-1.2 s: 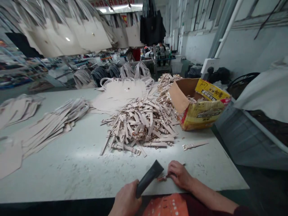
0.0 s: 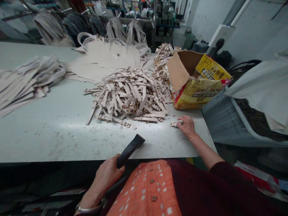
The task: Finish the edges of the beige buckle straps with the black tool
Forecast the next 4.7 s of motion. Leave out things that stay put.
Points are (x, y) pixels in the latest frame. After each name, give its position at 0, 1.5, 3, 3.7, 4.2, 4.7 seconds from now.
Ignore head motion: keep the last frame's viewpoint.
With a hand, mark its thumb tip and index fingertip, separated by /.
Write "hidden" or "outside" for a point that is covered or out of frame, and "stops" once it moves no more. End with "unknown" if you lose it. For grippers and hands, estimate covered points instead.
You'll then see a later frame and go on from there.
black handheld trimmer tool: (130, 150) (141, 148) (137, 140) (136, 154) (137, 152) (138, 151)
beige buckle strap: (181, 122) (183, 129) stops
beige buckle strap: (146, 119) (157, 142) (154, 140) (154, 145) stops
left hand: (121, 166)/(123, 161) (129, 160)/(130, 155) (129, 155)/(128, 150) (123, 168)/(126, 161) (125, 167)/(127, 161) (126, 166)/(128, 161)
right hand: (177, 123)/(176, 121) (157, 143)/(156, 141) (157, 142)/(154, 135) (157, 146)/(156, 145) (155, 145)/(153, 144) (154, 143)/(154, 144)

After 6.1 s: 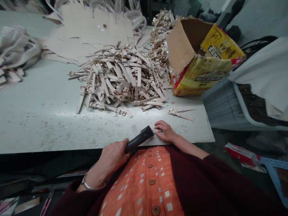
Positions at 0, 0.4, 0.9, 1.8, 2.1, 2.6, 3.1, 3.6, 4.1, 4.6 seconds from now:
black handheld trimmer tool: (140, 139) (140, 137) (143, 131) (135, 132) (139, 134) (132, 136) (132, 138) (127, 142) (130, 139) (128, 141)
beige buckle strap: (157, 131) (157, 131) (155, 131) (154, 132) (155, 131) (179, 113) (182, 114) stops
beige buckle strap: hidden hidden hidden hidden hidden hidden (138, 103) (139, 115) (149, 130) (148, 131)
left hand: (125, 153)/(126, 147) (127, 149)/(128, 145) (132, 144)/(131, 140) (125, 147)/(125, 142) (129, 148)/(129, 143) (123, 150)/(123, 146) (122, 154)/(123, 150) (116, 158)/(118, 153) (118, 155)/(119, 150) (117, 156)/(117, 151)
right hand: (157, 133)/(154, 130) (157, 134)/(154, 130) (158, 134)/(154, 129) (157, 134)/(155, 130) (156, 134)/(154, 130) (180, 114)/(179, 110) (144, 106)/(139, 102) (144, 115)/(140, 114) (150, 132)/(147, 128) (150, 132)/(149, 131)

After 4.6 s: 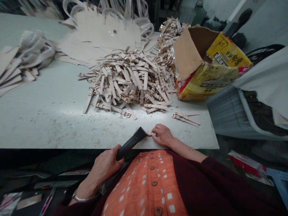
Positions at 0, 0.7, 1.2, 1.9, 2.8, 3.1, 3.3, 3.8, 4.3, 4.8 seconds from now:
black handheld trimmer tool: (132, 143) (131, 144) (129, 147) (135, 142) (143, 140) (146, 140) (149, 137) (136, 141) (141, 142) (139, 144)
beige buckle strap: (152, 134) (150, 136) (147, 135) (152, 134) (157, 132) (158, 132) (158, 130) (155, 135) (157, 135) (156, 137)
left hand: (121, 158)/(121, 152) (120, 160)/(121, 153) (118, 162)/(119, 157) (122, 156)/(124, 150) (128, 152)/(130, 147) (132, 152)/(133, 147) (136, 148)/(137, 144) (122, 154)/(124, 149) (126, 155)/(128, 150) (126, 157)/(128, 151)
right hand: (154, 135)/(153, 134) (154, 138)/(148, 134) (151, 136)/(145, 134) (154, 135)/(149, 130) (161, 134)/(156, 129) (161, 134)/(155, 129) (161, 133)/(157, 129) (160, 135)/(159, 136) (158, 136)/(156, 134) (155, 137)/(156, 136)

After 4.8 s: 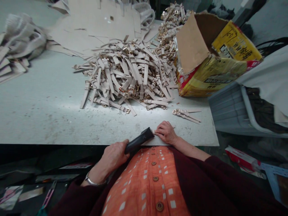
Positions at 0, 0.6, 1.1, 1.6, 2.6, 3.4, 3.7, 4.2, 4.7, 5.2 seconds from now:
black handheld trimmer tool: (140, 140) (131, 142) (133, 143) (134, 143) (133, 146) (131, 147) (132, 146) (135, 146) (145, 142) (148, 137)
left hand: (126, 153)/(128, 147) (120, 156)/(121, 149) (122, 157)/(123, 150) (122, 158)/(124, 149) (123, 160)/(125, 155) (121, 163)/(122, 158) (121, 163)/(123, 157) (123, 160)/(124, 156) (133, 154)/(134, 149) (135, 150)/(135, 145)
right hand: (155, 134)/(156, 133) (157, 130)/(157, 130) (154, 132)/(154, 130) (151, 132)/(155, 130) (150, 133)/(150, 134) (151, 133)/(150, 134) (151, 133)/(150, 134) (159, 133)/(156, 130) (161, 133)/(156, 125) (166, 132)/(158, 121)

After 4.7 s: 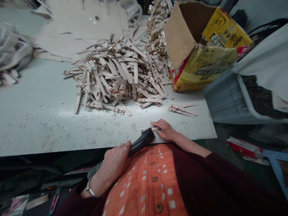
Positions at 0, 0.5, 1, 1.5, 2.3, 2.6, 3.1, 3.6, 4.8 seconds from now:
black handheld trimmer tool: (141, 142) (144, 136) (143, 139) (135, 140) (132, 137) (133, 137) (129, 140) (131, 143) (138, 135)
beige buckle strap: (154, 129) (157, 127) (155, 128) (153, 130) (179, 114) (183, 116) stops
beige buckle strap: hidden hidden hidden hidden hidden (148, 100) (149, 105) (151, 129) (156, 129)
left hand: (129, 155)/(130, 150) (131, 150)/(131, 145) (131, 153)/(131, 149) (123, 155)/(123, 150) (122, 151)/(123, 147) (123, 153)/(124, 149) (119, 157)/(120, 154) (121, 158)/(122, 151) (125, 149)/(127, 144)
right hand: (157, 131)/(151, 123) (161, 129)/(153, 119) (161, 129)/(152, 120) (158, 132)/(151, 122) (179, 115)/(178, 107) (153, 105)/(149, 99) (152, 110)/(145, 105) (152, 131)/(150, 127) (157, 130)/(153, 127)

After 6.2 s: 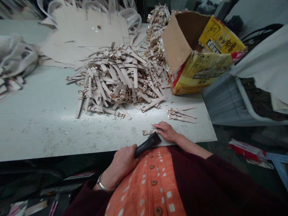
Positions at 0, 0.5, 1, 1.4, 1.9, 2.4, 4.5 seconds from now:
black handheld trimmer tool: (148, 145) (147, 140) (134, 141) (131, 138) (133, 146) (138, 138) (131, 145)
left hand: (140, 156)/(135, 154) (142, 154)/(138, 153) (121, 156)/(123, 149) (121, 153)/(121, 148) (120, 161)/(122, 154) (127, 152)/(129, 148) (120, 161)/(123, 157)
right hand: (156, 132)/(152, 126) (157, 131)/(152, 127) (156, 135)/(153, 130) (156, 133)/(154, 131) (156, 136)/(155, 137) (156, 135)/(154, 133) (150, 108)/(147, 106)

